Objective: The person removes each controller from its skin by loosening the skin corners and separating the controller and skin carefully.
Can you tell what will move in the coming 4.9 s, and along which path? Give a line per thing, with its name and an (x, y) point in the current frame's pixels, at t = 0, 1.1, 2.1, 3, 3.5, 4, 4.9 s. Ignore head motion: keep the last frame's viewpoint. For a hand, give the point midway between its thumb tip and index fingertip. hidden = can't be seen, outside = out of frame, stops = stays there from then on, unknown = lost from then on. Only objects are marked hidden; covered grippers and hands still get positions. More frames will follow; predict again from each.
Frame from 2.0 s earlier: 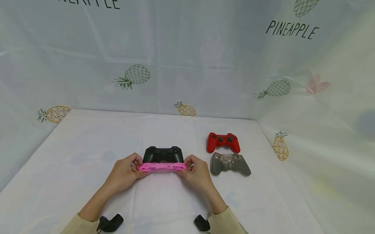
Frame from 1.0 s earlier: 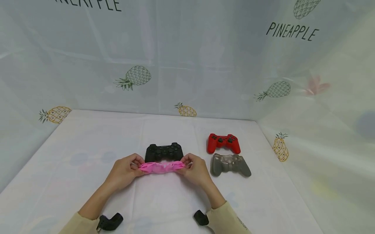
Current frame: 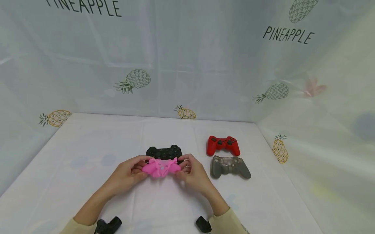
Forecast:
pink silicone controller skin: (162, 168) (161, 169) (160, 164) (159, 162) (157, 163) (156, 161) (123, 164)
left hand: (149, 169) (147, 167) (145, 162) (142, 159) (140, 159) (139, 158) (105, 160)
right hand: (177, 170) (175, 168) (176, 165) (177, 164) (173, 164) (174, 163) (142, 167)

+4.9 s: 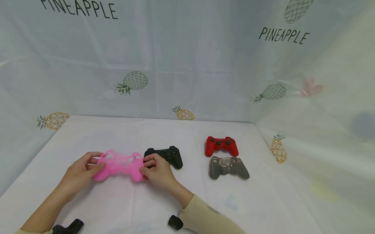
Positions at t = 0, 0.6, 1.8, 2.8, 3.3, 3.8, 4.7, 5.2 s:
pink silicone controller skin: (120, 165) (114, 173) (107, 174) stops
black game controller: (163, 155) (163, 155) (162, 157) (162, 156) (163, 156) (162, 156) (145, 145) (132, 138)
left hand: (103, 161) (96, 166) (122, 153) (150, 160) (151, 159) (151, 158) (132, 147) (120, 139)
right hand: (140, 168) (133, 173) (172, 154) (175, 158) (174, 158) (174, 157) (156, 147) (145, 141)

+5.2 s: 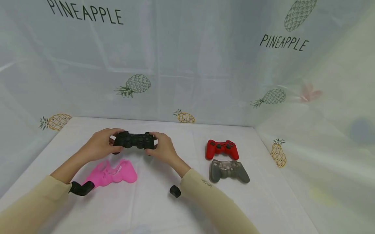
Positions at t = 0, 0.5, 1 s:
black game controller: (134, 140) (123, 142) (121, 145)
left hand: (122, 141) (110, 144) (108, 146)
right hand: (146, 143) (135, 145) (132, 146)

